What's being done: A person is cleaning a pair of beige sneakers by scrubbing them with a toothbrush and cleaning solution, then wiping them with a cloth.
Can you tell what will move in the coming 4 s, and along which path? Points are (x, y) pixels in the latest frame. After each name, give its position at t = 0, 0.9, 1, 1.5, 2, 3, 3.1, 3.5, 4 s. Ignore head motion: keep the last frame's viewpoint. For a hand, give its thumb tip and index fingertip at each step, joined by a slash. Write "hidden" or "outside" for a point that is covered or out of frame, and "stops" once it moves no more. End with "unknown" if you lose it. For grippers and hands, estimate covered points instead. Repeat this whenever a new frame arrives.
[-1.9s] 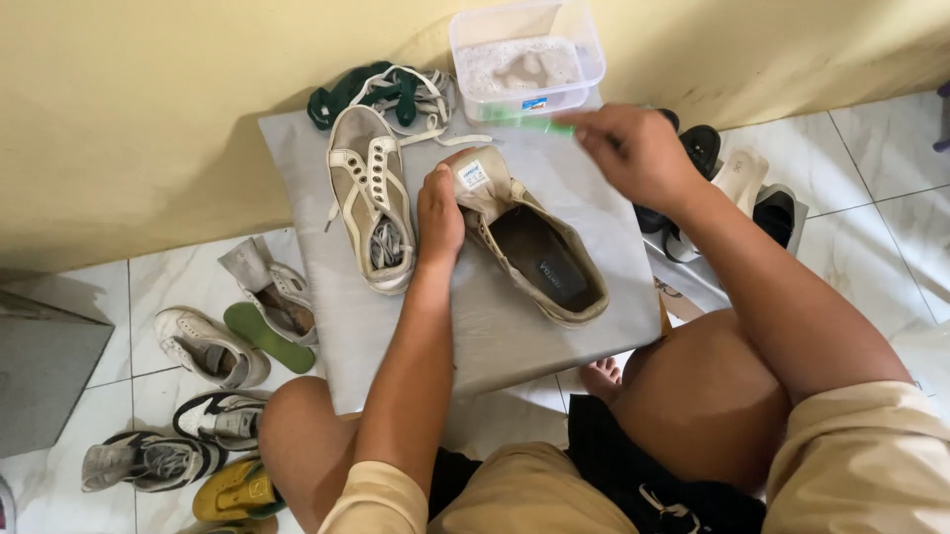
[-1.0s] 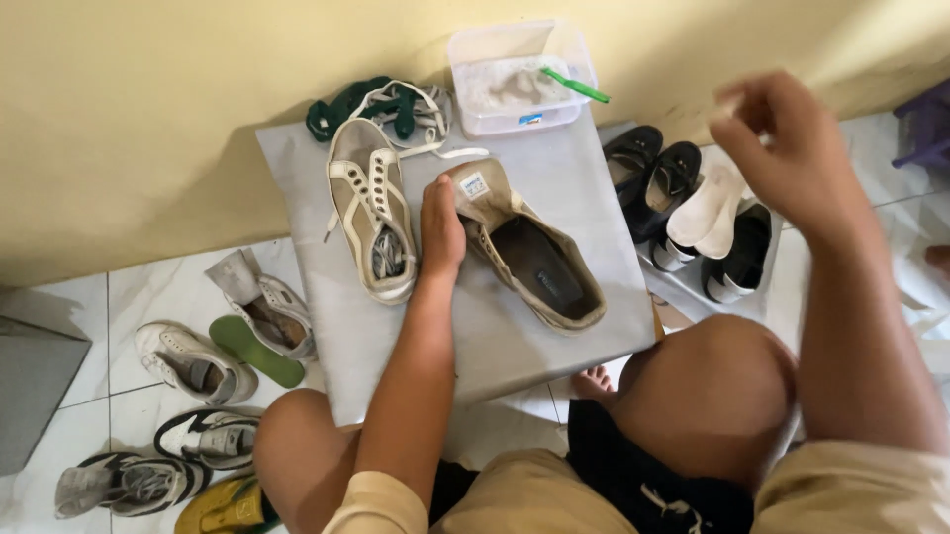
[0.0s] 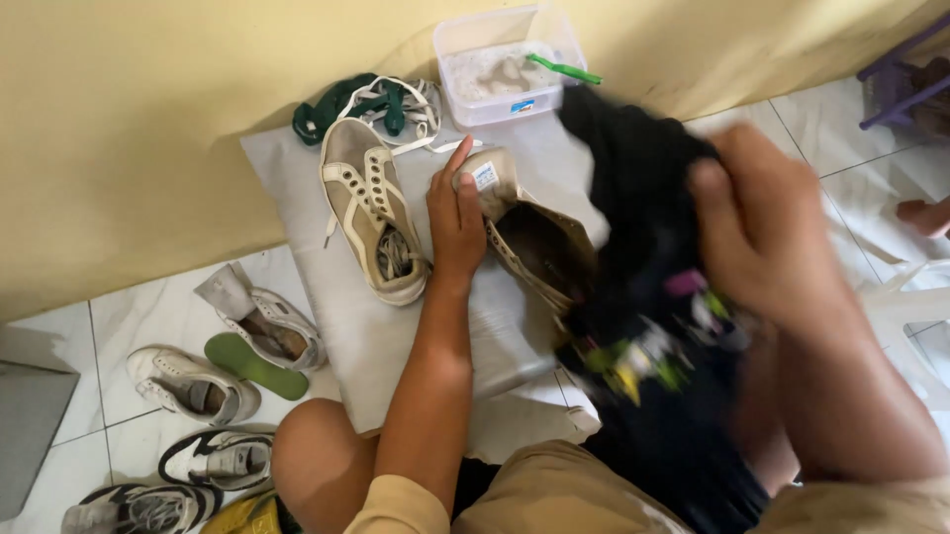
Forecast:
beige sneaker without laces: (522, 237) hidden hidden hidden (474, 235) hidden hidden hidden hidden
black cloth with colorful print: (661, 304) (553, 260) (553, 260) (549, 258) (556, 267) (555, 273) (550, 272) (539, 264) (535, 265)
left hand: (464, 176)/(467, 140) (408, 174)/(450, 161) (408, 170)/(464, 160) (406, 172)/(459, 155) (434, 155)/(472, 177) (404, 172)/(455, 162) (395, 176)/(451, 169) (403, 167)/(454, 154) (454, 177)/(477, 176)
right hand: (707, 164)/(705, 184) (453, 235)/(427, 177) (449, 223)/(425, 180) (415, 167)/(444, 174) (442, 121)/(450, 153) (446, 226)/(436, 181) (435, 205)/(435, 178) (422, 156)/(448, 165) (462, 102)/(458, 132)

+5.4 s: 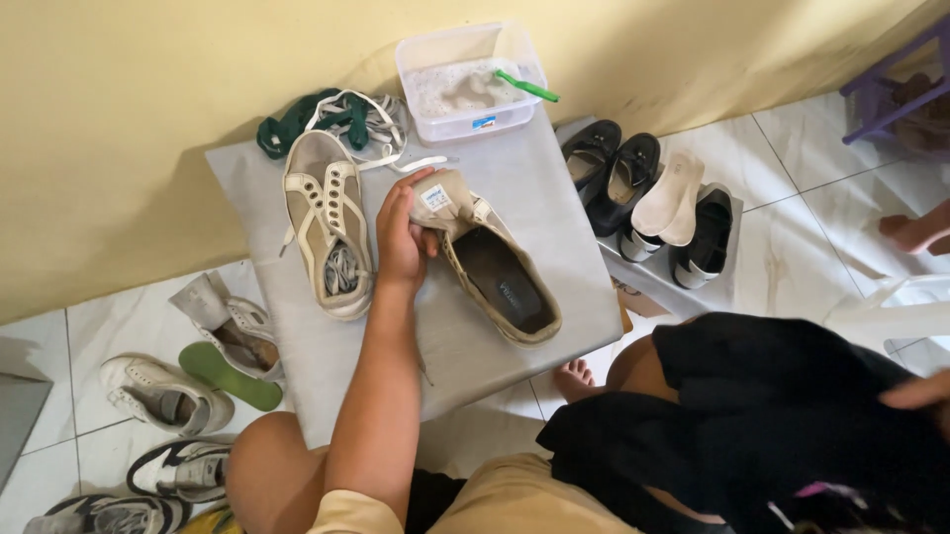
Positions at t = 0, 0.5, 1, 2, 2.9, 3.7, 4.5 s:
green toothbrush: (527, 86) (527, 86) (527, 86) (536, 93) (549, 64) (540, 95) (543, 83)
beige sneaker without laces: (484, 258) (483, 259) (495, 261) (494, 221) (411, 206) (429, 209) (406, 199)
black cloth with colorful print: (757, 430) (679, 477) (644, 388) stops
left hand: (406, 189)/(431, 173) (423, 189)/(425, 167) (463, 227)/(465, 185) (482, 224)/(485, 233) (374, 190)/(363, 193) (399, 191)/(398, 193) (386, 206)/(379, 198)
right hand: (914, 399)/(856, 386) (699, 474)/(661, 427) (579, 218)/(567, 198) (549, 114)/(548, 100) (591, 112)/(573, 80) (586, 124)/(565, 100) (586, 117)/(567, 93)

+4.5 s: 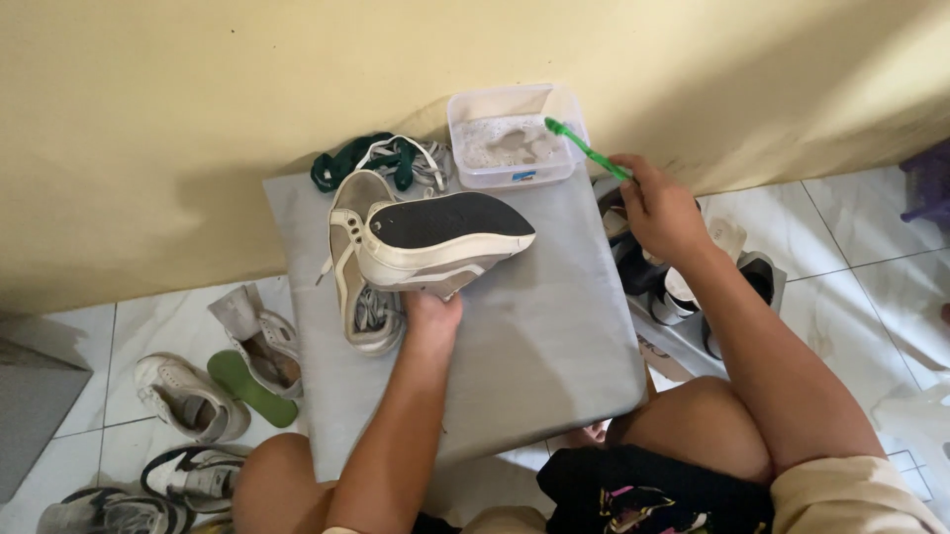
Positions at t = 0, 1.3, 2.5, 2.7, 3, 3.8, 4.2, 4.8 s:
green toothbrush: (588, 150) (572, 175) (606, 155) (603, 167) (589, 201) (608, 210) (572, 257) (572, 234)
beige sneaker without laces: (442, 245) (490, 255) (535, 257) (543, 256) (555, 294) (558, 295) (508, 280) (509, 280)
left hand: (423, 250)/(417, 242) (459, 260)/(457, 250) (522, 312)/(494, 226) (525, 321)/(499, 224) (502, 293)/(514, 256) (560, 315)/(551, 315) (483, 258)/(486, 281) (491, 258)/(490, 282)
right hand: (628, 186)/(611, 160) (568, 243)/(588, 228) (576, 206)/(603, 205) (598, 208)/(616, 203) (628, 194)/(630, 215) (637, 198)/(623, 197) (575, 239)/(587, 236) (572, 226)/(587, 223)

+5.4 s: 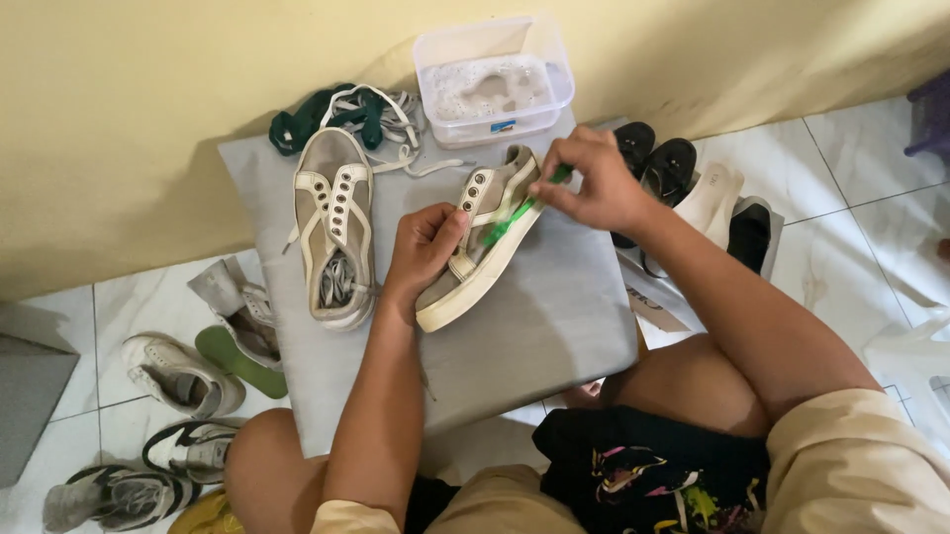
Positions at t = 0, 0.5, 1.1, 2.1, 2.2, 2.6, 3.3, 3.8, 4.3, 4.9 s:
green toothbrush: (527, 205) (548, 179) (562, 165) (503, 214) (523, 196) (540, 181) (537, 186) (556, 171) (530, 191) (521, 185)
right hand: (529, 191)/(549, 180) (551, 168)/(569, 162) (564, 153)/(585, 157) (504, 202)/(525, 188) (525, 188)/(545, 175) (545, 171)/(560, 162) (537, 175)/(557, 171) (555, 161)/(576, 156) (532, 179)/(553, 170) (524, 175)/(544, 167)

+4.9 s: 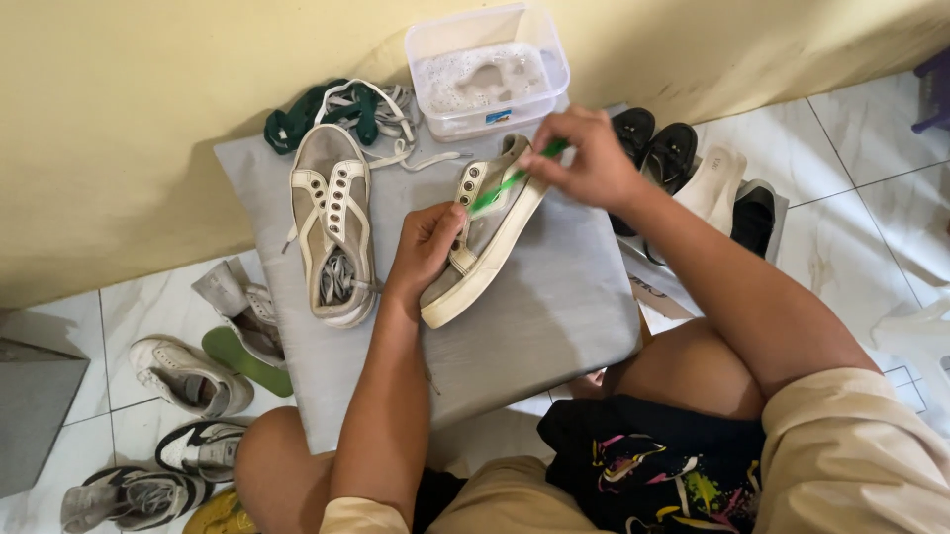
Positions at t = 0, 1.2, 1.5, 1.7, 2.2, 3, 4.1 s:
green toothbrush: (518, 177) (521, 177) (547, 151) (507, 193) (546, 153) (525, 160) (565, 134)
left hand: (459, 205)/(456, 245) (481, 232)/(487, 220) (480, 230)/(487, 220) (480, 230)/(488, 214) (479, 233)/(484, 215) (475, 231)/(485, 210) (472, 227)/(485, 209)
right hand: (521, 167)/(541, 157) (526, 168)/(545, 159) (551, 143)/(574, 142) (514, 181)/(533, 169) (550, 142)/(566, 138) (529, 149)/(550, 146) (573, 120)/(591, 131)

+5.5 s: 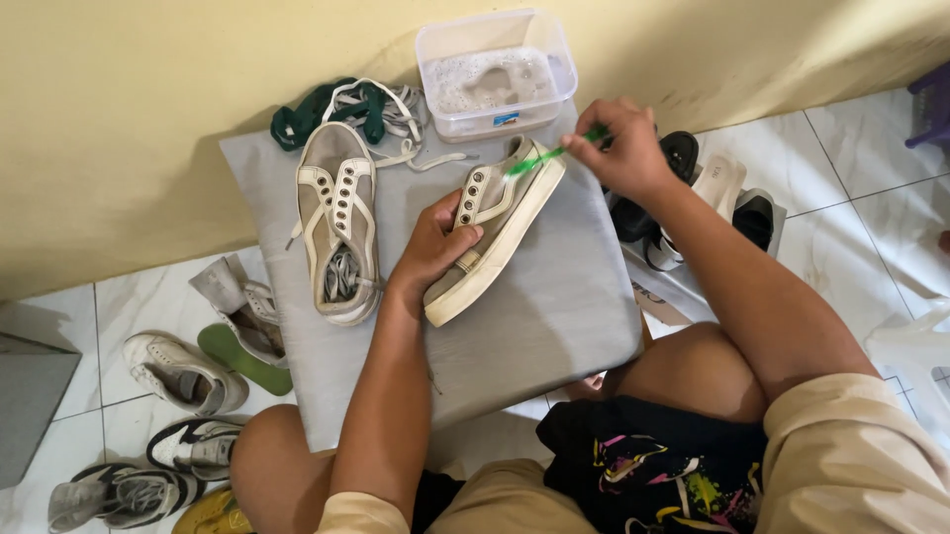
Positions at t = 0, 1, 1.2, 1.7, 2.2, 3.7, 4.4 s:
green toothbrush: (557, 151) (541, 150) (528, 177) (524, 178) (550, 146) (536, 95) (528, 90)
right hand: (560, 145)/(579, 140) (548, 142)/(571, 143) (536, 164)/(558, 156) (533, 164)/(554, 156) (562, 136)/(583, 131) (555, 121)/(552, 111) (549, 103)/(540, 92)

